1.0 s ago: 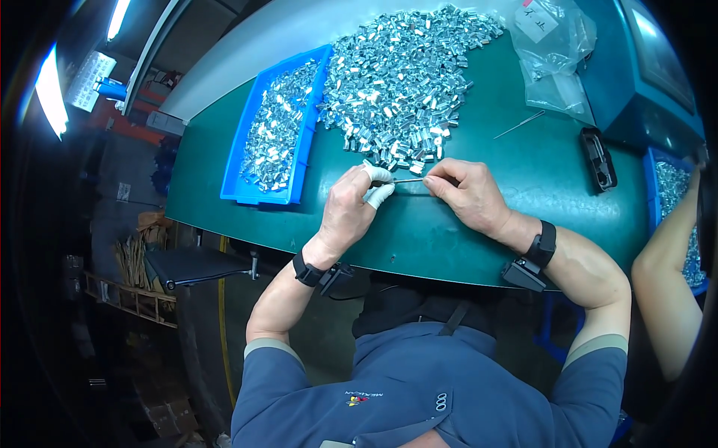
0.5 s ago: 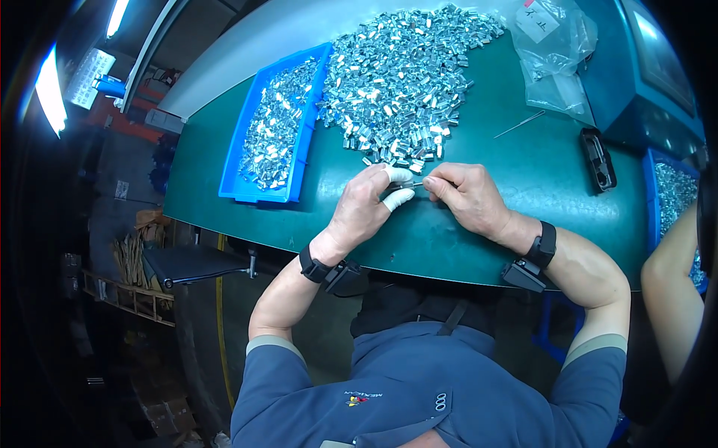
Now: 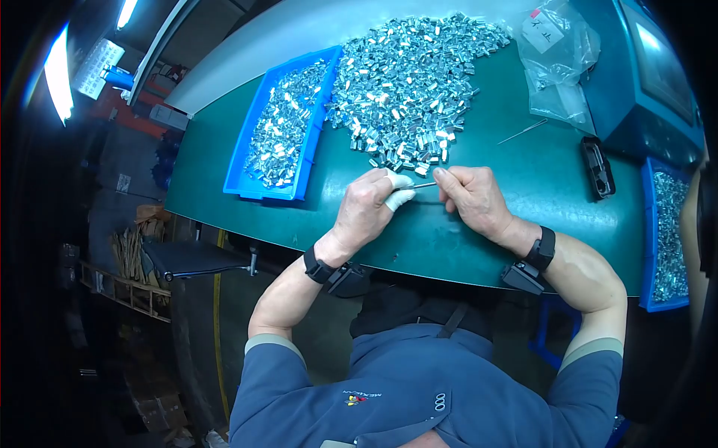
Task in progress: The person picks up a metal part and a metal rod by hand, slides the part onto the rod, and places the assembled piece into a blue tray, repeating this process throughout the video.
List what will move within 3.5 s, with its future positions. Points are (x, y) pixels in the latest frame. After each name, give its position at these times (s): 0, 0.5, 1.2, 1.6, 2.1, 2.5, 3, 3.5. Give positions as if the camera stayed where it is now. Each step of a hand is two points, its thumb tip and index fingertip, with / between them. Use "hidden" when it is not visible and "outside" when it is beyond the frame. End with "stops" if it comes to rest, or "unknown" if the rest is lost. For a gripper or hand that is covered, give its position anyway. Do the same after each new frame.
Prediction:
thin metal rod: (425, 185) (422, 179) (421, 183) (421, 181) (417, 184) (417, 191) (405, 197) (403, 195)
small silver metal part: hidden hidden hidden (364, 144) (387, 197) (393, 194) (392, 200) (384, 198)
left hand: (409, 193)/(408, 185) (296, 135)/(289, 127) (354, 128)/(363, 107) (360, 153)/(362, 139) (392, 207)/(390, 193) (400, 204)/(399, 186) (388, 209)/(397, 195) (387, 209)/(387, 196)
right hand: (434, 174)/(440, 198) (435, 166)/(444, 194) (433, 173)/(441, 196) (432, 173)/(440, 195) (431, 176)/(438, 197) (432, 187)/(441, 200) (417, 194)/(425, 198) (415, 192)/(418, 190)

